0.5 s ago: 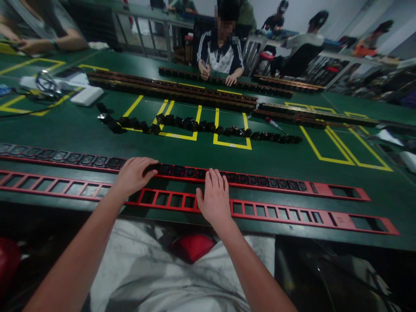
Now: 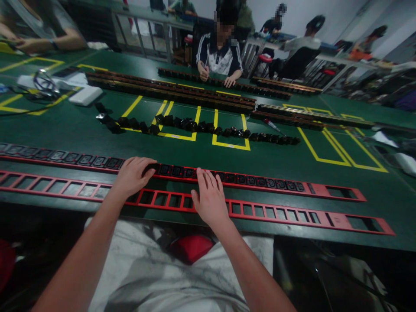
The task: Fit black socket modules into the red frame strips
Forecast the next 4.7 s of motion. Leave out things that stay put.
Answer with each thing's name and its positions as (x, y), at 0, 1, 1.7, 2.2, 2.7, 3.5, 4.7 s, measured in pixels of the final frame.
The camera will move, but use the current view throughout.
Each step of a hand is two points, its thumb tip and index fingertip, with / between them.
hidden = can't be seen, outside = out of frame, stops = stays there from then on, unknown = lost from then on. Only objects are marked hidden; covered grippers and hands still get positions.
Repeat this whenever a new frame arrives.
right hand: (195, 189)/(198, 169) (193, 189)/(197, 170) (184, 189)/(186, 170) (186, 187)/(187, 170) (183, 188)/(186, 167) (185, 178)/(186, 168) (181, 183)/(180, 167)

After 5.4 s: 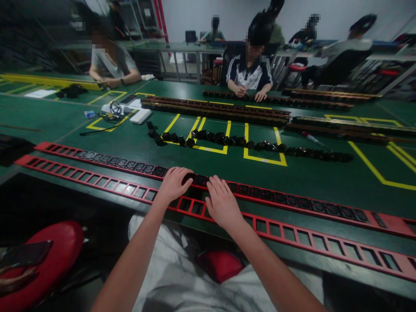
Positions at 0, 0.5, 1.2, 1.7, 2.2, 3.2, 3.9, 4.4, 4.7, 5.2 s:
red frame strip filled with black socket modules: (187, 178) (187, 178) (184, 178) (182, 177) (180, 177) stops
left hand: (191, 179)/(194, 175) (191, 179)/(194, 175) (184, 180)/(193, 176) (178, 176)/(185, 171) (176, 177)/(181, 171) stops
right hand: (209, 197)/(206, 183) (207, 195)/(203, 179) (205, 196)/(202, 182) (206, 195)/(202, 182) (203, 195)/(201, 183) (194, 195)/(193, 177) unknown

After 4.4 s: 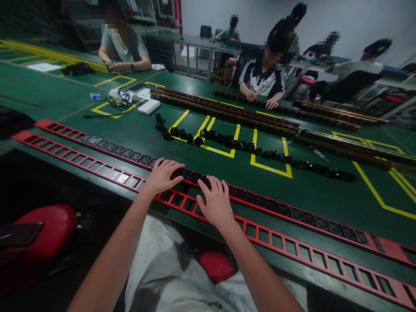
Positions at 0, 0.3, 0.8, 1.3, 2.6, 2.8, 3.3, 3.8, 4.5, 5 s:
red frame strip filled with black socket modules: (186, 174) (186, 175) (184, 173) (177, 171) (176, 170) (173, 169) (177, 170) (194, 176) (201, 178) (201, 179)
left hand: (182, 176)/(184, 167) (182, 176)/(184, 167) (183, 177)/(185, 168) (183, 176)/(185, 167) (183, 175)/(185, 167) (183, 176)/(186, 167) (168, 172)/(172, 165) (186, 178)/(188, 169) (181, 176)/(182, 167) (181, 176)/(183, 167)
right hand: (199, 195)/(198, 181) (199, 195)/(198, 181) (201, 195)/(199, 181) (202, 195)/(199, 182) (196, 190)/(199, 178) (195, 191)/(199, 179) (197, 187)/(199, 181) (218, 189)/(218, 187) (219, 198)/(223, 182) (212, 196)/(217, 181)

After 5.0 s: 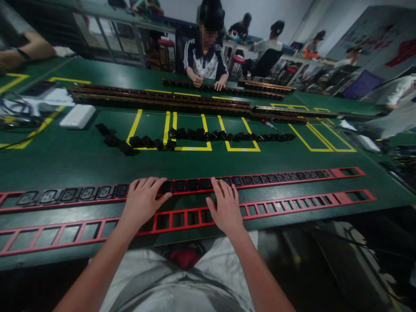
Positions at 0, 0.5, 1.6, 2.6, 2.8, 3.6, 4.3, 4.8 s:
red frame strip filled with black socket modules: (192, 185) (191, 184) (180, 185) stops
left hand: (168, 191)/(166, 180) (168, 192)/(166, 180) (169, 191)/(166, 180) (169, 191)/(166, 180) (169, 191)/(166, 179) (149, 191)/(149, 181) stops
right hand: (210, 197)/(209, 180) (211, 197)/(209, 182) (201, 198)/(200, 179) (201, 198)/(196, 182) (201, 198)/(196, 185) (190, 200)/(189, 184) (188, 200)/(183, 184) (188, 201)/(183, 187)

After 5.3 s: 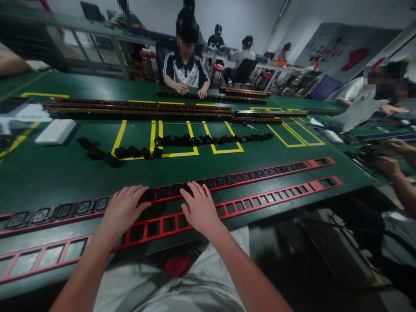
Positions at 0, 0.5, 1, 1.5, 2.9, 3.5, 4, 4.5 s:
red frame strip filled with black socket modules: (176, 190) (200, 185) (204, 183) stops
left hand: (147, 200)/(148, 189) (175, 194)/(175, 184) (142, 202)/(138, 188) stops
right hand: (183, 204)/(180, 190) (204, 196)/(203, 185) (206, 195)/(207, 177) (206, 194)/(205, 183) (196, 199)/(192, 183) (195, 199)/(194, 183) (187, 201)/(187, 185) (187, 201)/(184, 184)

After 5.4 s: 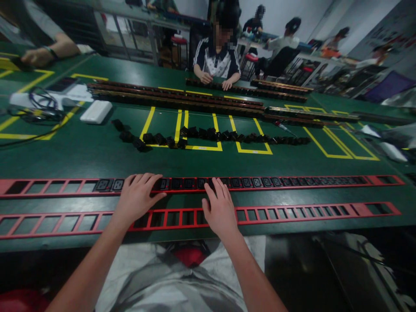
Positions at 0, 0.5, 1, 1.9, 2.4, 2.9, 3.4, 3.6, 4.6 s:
red frame strip filled with black socket modules: (227, 183) (229, 182) (227, 183) (257, 181) stops
left hand: (163, 191)/(162, 177) (163, 190)/(162, 178) (172, 189)/(172, 178) (165, 187)/(162, 173) (166, 187)/(162, 175) (166, 187)/(162, 175) stops
right hand: (206, 198)/(205, 184) (196, 199)/(199, 182) (204, 198)/(206, 182) (220, 194)/(220, 181) (219, 194)/(219, 178) (218, 194)/(219, 178) (218, 194)/(218, 180) (217, 195)/(217, 180) (209, 197)/(208, 179)

